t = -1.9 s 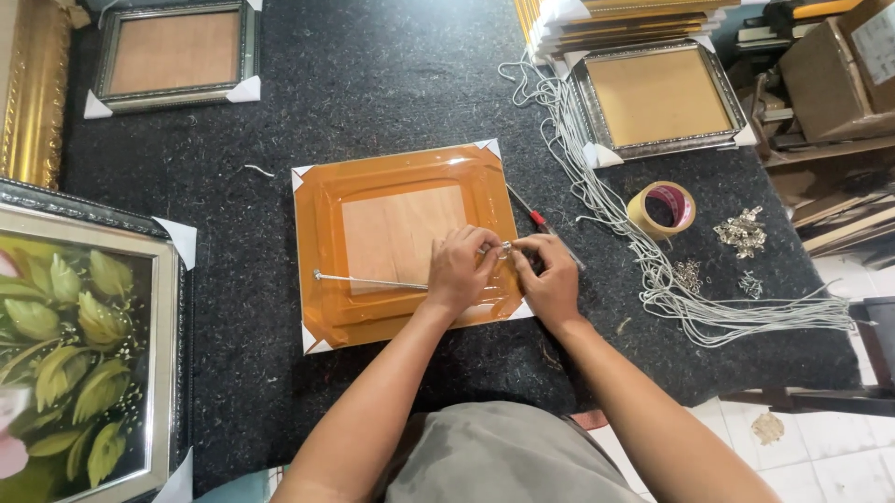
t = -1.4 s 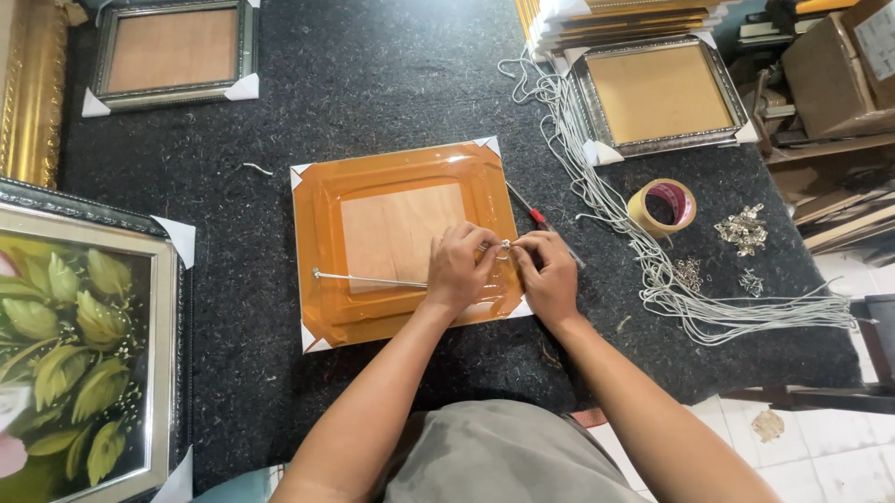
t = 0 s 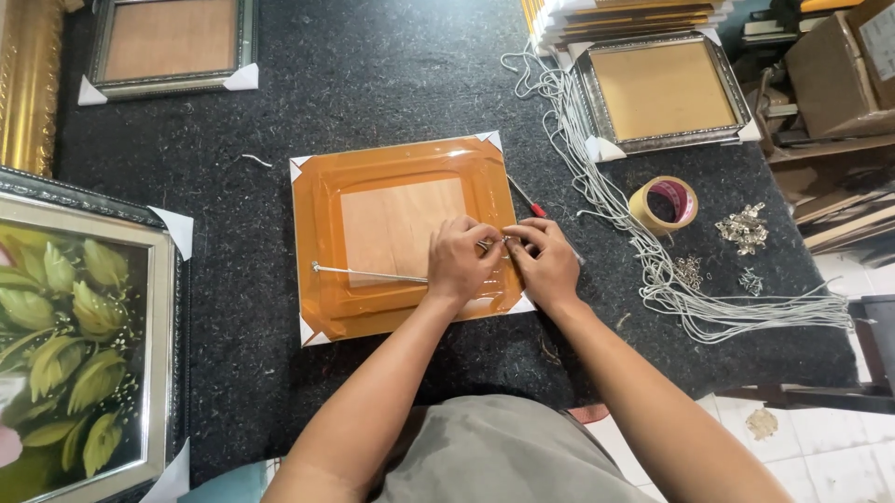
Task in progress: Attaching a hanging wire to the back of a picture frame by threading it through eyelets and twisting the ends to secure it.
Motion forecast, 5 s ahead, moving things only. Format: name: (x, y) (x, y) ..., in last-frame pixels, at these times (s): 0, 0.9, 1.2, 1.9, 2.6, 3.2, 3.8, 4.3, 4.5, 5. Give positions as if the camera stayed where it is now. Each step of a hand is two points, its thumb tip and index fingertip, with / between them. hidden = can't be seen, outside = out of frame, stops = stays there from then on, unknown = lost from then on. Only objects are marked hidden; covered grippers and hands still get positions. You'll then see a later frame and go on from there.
left hand: (500, 246)/(495, 243) (500, 257)/(498, 253) (483, 227)/(481, 228) (490, 233)/(492, 231) (498, 243)/(497, 241) (503, 245)/(503, 243) (503, 246)/(501, 245) (504, 247)/(503, 246) (504, 254)/(506, 248) (492, 240)/(490, 238)
right hand: (510, 244)/(506, 233) (527, 240)/(529, 239) (517, 249)/(510, 220) (513, 251)/(495, 244) (517, 257)/(503, 252) (507, 250)/(510, 233) (511, 245)/(513, 246) (512, 245)/(516, 257) (511, 245)/(515, 255) (512, 246)/(506, 238)

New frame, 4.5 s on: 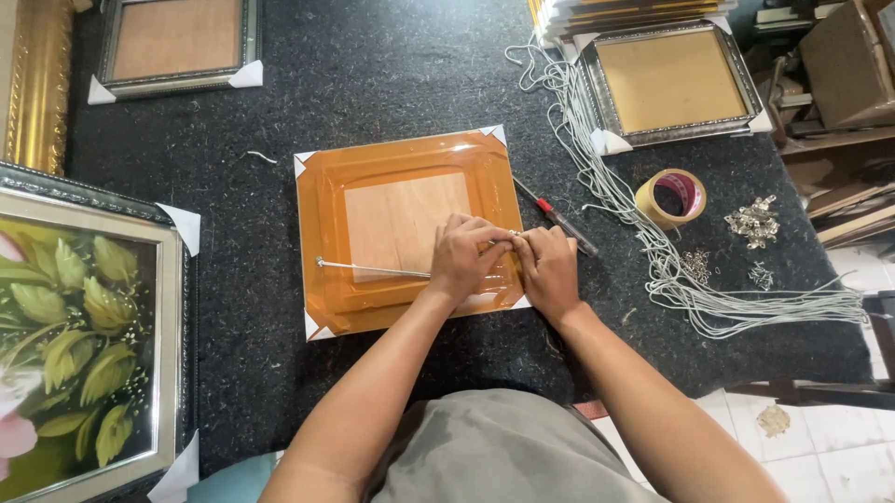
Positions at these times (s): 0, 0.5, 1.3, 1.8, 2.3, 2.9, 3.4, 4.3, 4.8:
left hand: (507, 248)/(509, 242) (495, 234)/(493, 232) (503, 242)/(497, 240) (505, 242)/(497, 242) (504, 241)/(495, 240) (503, 241)/(498, 238) (504, 241)/(501, 235) (501, 239)/(499, 233) (499, 230)/(498, 225)
right hand: (515, 239)/(518, 250) (515, 240)/(509, 232) (517, 250)/(506, 246) (521, 248)/(512, 246) (524, 244)/(516, 236) (522, 246)/(509, 238) (515, 236)/(507, 226) (519, 233)/(520, 231) (516, 234)/(519, 235)

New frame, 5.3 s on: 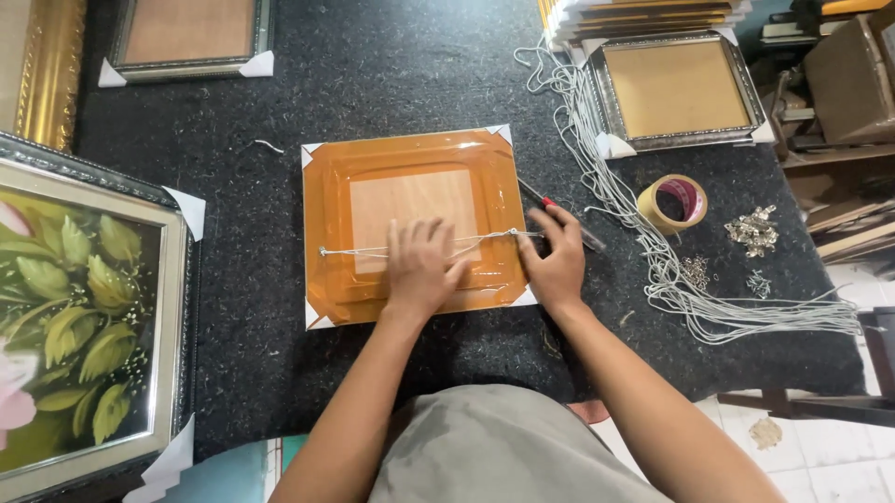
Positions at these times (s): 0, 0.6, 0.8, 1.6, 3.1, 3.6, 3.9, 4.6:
orange-backed picture frame with white corners: (415, 224) (414, 223) (423, 223) (421, 224) (432, 222) stops
white hanging cord: (420, 246) (427, 241) (437, 241) (438, 243) (410, 234) (415, 242) stops
left hand: (467, 265)/(453, 228) (444, 266)/(424, 230) (449, 265)/(431, 232) (449, 265)/(434, 242) (477, 231)/(474, 234) (491, 241)/(485, 246) (489, 240)/(485, 243) (505, 249)/(492, 233)
right hand: (522, 236)/(531, 213) (542, 223)/(539, 239) (559, 212)/(552, 229) (542, 224)/(534, 241) (522, 239)/(517, 229) (503, 241)/(505, 233) (503, 251)/(496, 244) (511, 246)/(502, 239)

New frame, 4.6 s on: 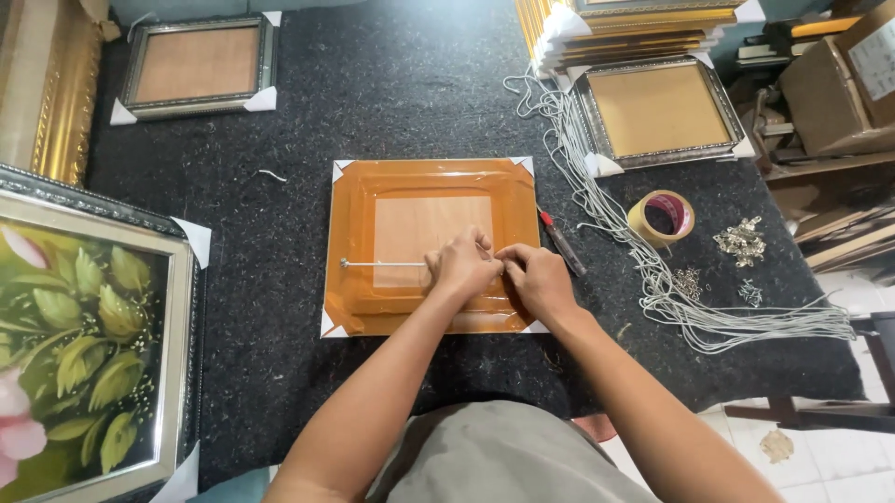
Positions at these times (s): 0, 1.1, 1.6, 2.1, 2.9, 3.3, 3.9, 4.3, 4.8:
orange-backed picture frame with white corners: (432, 245) (431, 241) (430, 241) (438, 239) (439, 237) (442, 235) (403, 245) stops
white hanging cord: (418, 264) (420, 264) (420, 263) (431, 255) (438, 256) (440, 254) (409, 261) stops
left hand: (500, 267)/(487, 252) (501, 244)/(483, 238) (495, 246)/(498, 235) (508, 266)/(501, 247) (512, 253)/(501, 257) (512, 250)/(501, 257) (496, 230)/(495, 227) stops
right hand: (506, 264)/(497, 257) (509, 255)/(525, 225) (502, 254)/(513, 237) (546, 248)/(556, 240) (547, 246)/(552, 251) (545, 248)/(542, 251) (505, 222)/(504, 215) (508, 226)/(511, 210) (496, 224)/(508, 214)

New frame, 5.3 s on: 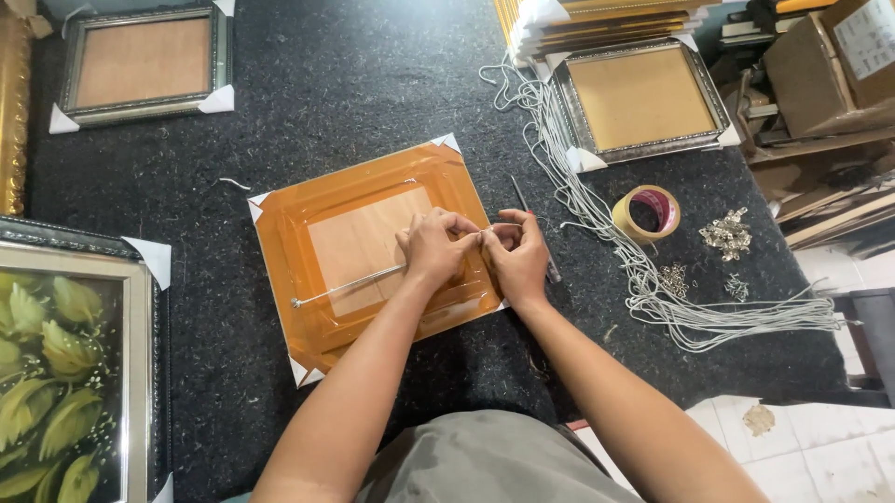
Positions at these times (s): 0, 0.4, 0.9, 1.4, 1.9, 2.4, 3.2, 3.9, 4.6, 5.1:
left hand: (479, 239)/(477, 235) (480, 238)/(475, 233) (466, 219)/(465, 221) (485, 233)/(484, 229) (477, 235)/(475, 228) (450, 257)/(445, 256) (440, 255)/(445, 255) (444, 262)/(445, 252) (465, 234)/(461, 235) (460, 246)/(461, 240)
right hand: (484, 235)/(501, 215) (482, 231)/(497, 218) (507, 223)/(527, 227) (491, 223)/(517, 225) (470, 241)/(480, 228) (469, 243)/(474, 236) (459, 250)/(453, 243) (479, 239)/(486, 222) (473, 251)/(474, 228) (472, 245)/(475, 237)

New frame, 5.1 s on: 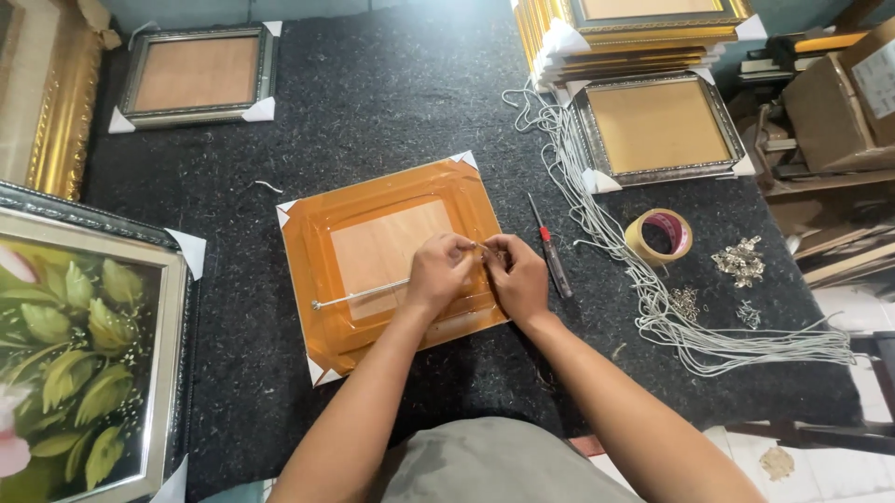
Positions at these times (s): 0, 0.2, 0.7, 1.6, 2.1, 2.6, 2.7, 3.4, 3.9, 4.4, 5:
left hand: (472, 255)/(473, 249) (469, 268)/(468, 261) (483, 245)/(486, 241) (482, 260)/(488, 242) (477, 251)/(477, 247) (480, 247)/(482, 252) (479, 245)/(480, 252) (490, 244)/(485, 255) (486, 239)/(476, 252) (482, 241)/(470, 251) (475, 247)/(472, 245)
right hand: (484, 255)/(487, 247) (487, 255)/(488, 246) (497, 247)/(504, 239) (490, 262)/(492, 228) (489, 257)/(492, 237) (491, 253)/(493, 244) (490, 253)/(491, 245) (491, 259)/(497, 245) (497, 259)/(503, 256) (494, 258)/(500, 248) (496, 245)/(488, 243)

